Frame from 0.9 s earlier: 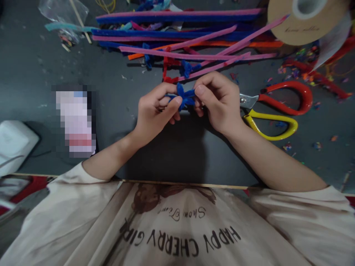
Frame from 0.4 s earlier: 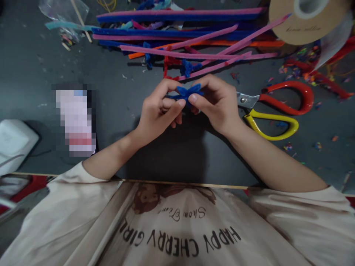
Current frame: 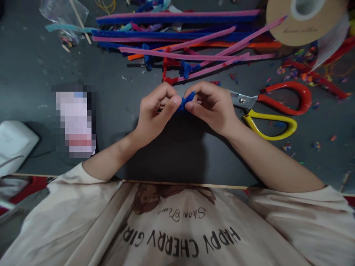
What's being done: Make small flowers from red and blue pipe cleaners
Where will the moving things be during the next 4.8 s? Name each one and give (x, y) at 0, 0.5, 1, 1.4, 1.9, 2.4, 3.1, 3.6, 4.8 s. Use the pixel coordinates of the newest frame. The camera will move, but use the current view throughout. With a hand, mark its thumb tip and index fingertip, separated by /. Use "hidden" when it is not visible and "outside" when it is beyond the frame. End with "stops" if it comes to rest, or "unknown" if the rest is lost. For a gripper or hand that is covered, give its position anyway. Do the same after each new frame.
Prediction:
blue pipe cleaner flower: (186, 100) (184, 100) (185, 97) (186, 96) (186, 96) (188, 90) (186, 95) (188, 97) (190, 97)
left hand: (181, 98)/(174, 109) (176, 96)/(176, 108) (179, 101)/(176, 111) (182, 103)/(180, 112) (184, 106)/(183, 114) (183, 102)/(184, 108) (178, 98)/(173, 109) (181, 99)/(177, 110) (187, 110)/(184, 118)
right hand: (182, 105)/(183, 102) (184, 95)/(182, 97) (182, 100)/(178, 98) (181, 97)/(183, 98) (181, 101)/(180, 101) (184, 94)/(185, 84) (187, 95)/(192, 96) (185, 96)/(192, 106) (180, 101)/(191, 107)

